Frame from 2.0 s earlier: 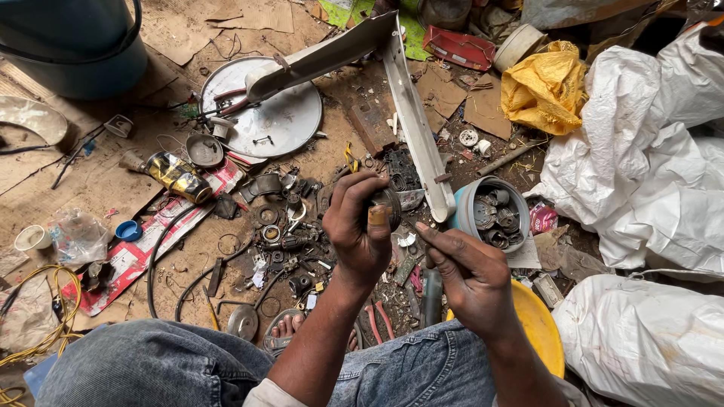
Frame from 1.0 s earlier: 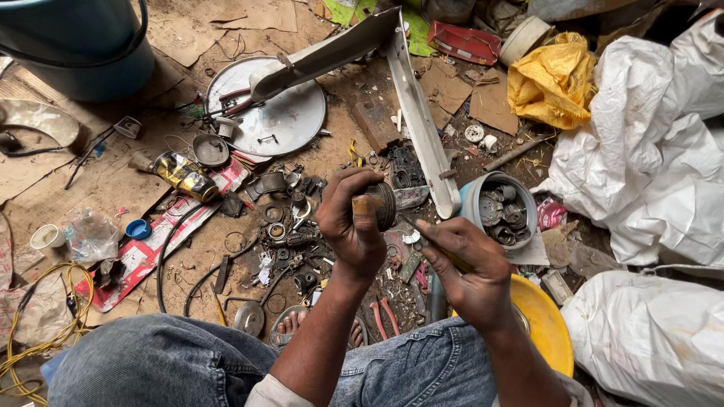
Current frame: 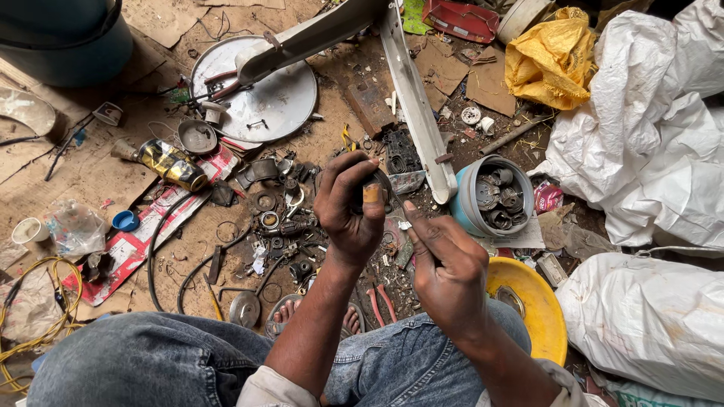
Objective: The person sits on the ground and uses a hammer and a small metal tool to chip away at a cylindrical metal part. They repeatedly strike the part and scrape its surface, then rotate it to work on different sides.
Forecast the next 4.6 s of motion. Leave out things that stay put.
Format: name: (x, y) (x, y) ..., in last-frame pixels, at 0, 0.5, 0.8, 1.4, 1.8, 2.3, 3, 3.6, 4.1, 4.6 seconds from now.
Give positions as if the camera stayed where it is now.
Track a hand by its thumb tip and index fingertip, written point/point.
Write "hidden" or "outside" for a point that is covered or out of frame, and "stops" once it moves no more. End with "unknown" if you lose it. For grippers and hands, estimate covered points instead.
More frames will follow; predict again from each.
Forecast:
cylindrical metal piston: (373, 191) (370, 188) (397, 207) (370, 199) (371, 199) (366, 194) (372, 197) (371, 197) (368, 199) (311, 169)
small thin metal chisel tool: (405, 209) (399, 204) (400, 207) (402, 214) (405, 218) (397, 216) (407, 217) (401, 212) (402, 223) (506, 206)
left hand: (376, 185)/(372, 164) (367, 183)/(367, 162) (393, 206)/(399, 183) (349, 189)/(374, 172) (357, 191)/(374, 172) (355, 185)/(364, 168) (367, 185)/(369, 168) (365, 186)/(370, 169) (349, 180)/(374, 175) (273, 155)/(293, 146)
right hand: (413, 231)/(407, 204) (404, 228)/(401, 203) (420, 215)/(414, 192) (418, 237)/(408, 213) (423, 236)/(412, 215) (410, 239)/(401, 215) (417, 240)/(411, 215) (408, 234)/(405, 210) (409, 235)/(402, 212) (508, 212)/(502, 210)

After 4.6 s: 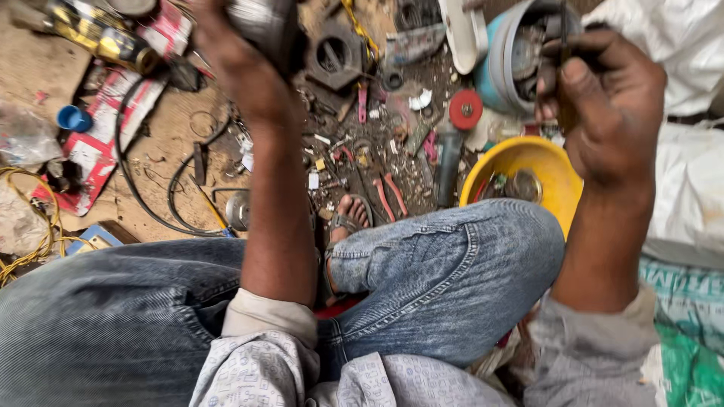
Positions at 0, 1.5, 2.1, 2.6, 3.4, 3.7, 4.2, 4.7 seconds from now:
cylindrical metal piston: (266, 25) (349, 97) (312, 196) (292, 224) (299, 219) (298, 217) (272, 218) (301, 202)
small thin metal chisel tool: (565, 62) hidden (400, 232) (330, 242) (336, 229) (335, 222) hidden hidden
left hand: (194, 4)/outside (320, 51)/(354, 69) (262, 149)/(324, 162) (254, 201)/(299, 197) (284, 194)/(292, 195) (283, 193)/(287, 194) (289, 199)/(271, 189) (299, 193)/(297, 165)
right hand: (566, 72)/(556, 70) (493, 160)/(495, 155) (397, 249)/(384, 215) (365, 267)/(346, 240) (362, 255)/(346, 222) (361, 250)/(344, 217) (359, 245)/(343, 209) (441, 141)/(430, 126)

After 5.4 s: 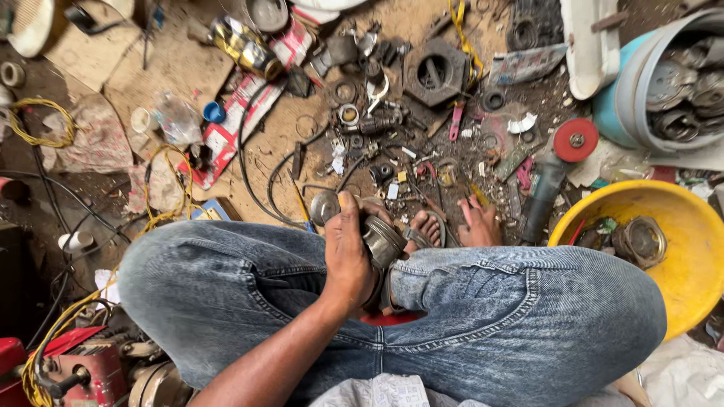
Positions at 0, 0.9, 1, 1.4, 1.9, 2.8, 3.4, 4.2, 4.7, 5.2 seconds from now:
cylindrical metal piston: (381, 243) (385, 260) (381, 264) (381, 270) (375, 257) (312, 227) (350, 259) (361, 271) (460, 285) (461, 273)
red-handled pliers: (473, 201) (524, 263) (516, 266) (509, 269) (495, 272) (589, 246) (517, 251) (581, 227) (531, 241) (518, 244)
left hand: (347, 195)/(385, 220) (425, 313)/(401, 231) (422, 314)/(396, 239) (423, 318)/(399, 248) (418, 293)/(391, 244) (337, 252)/(308, 208) (372, 302)/(357, 229) (377, 308)/(377, 229) (455, 320)/(506, 231) (479, 327)/(486, 232)
right hand: (468, 221)/(468, 202) (534, 267)/(536, 235) (540, 268)/(530, 235) (528, 276)/(525, 244) (512, 286)/(520, 248) (584, 260)/(598, 250) (575, 268)/(569, 238) (589, 236)/(602, 195) (557, 247)/(562, 220) (536, 249)/(544, 225)

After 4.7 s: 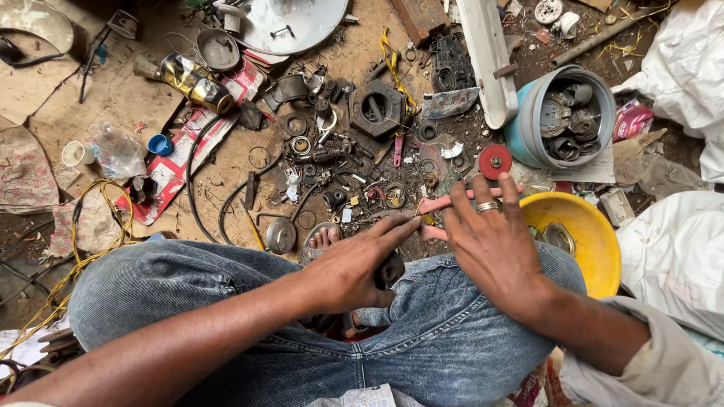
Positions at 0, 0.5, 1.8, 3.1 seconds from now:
cylindrical metal piston: (388, 269) (388, 260) hidden (301, 239)
red-handled pliers: (432, 217) (423, 223) (411, 222) (394, 254)
left hand: (388, 301)/(419, 218) (406, 299)/(406, 225) (344, 268)/(378, 243) (257, 193)/(313, 223)
right hand: (461, 230)/(462, 209) (446, 235)/(451, 215) (440, 234)/(450, 223) (418, 276)/(406, 248)

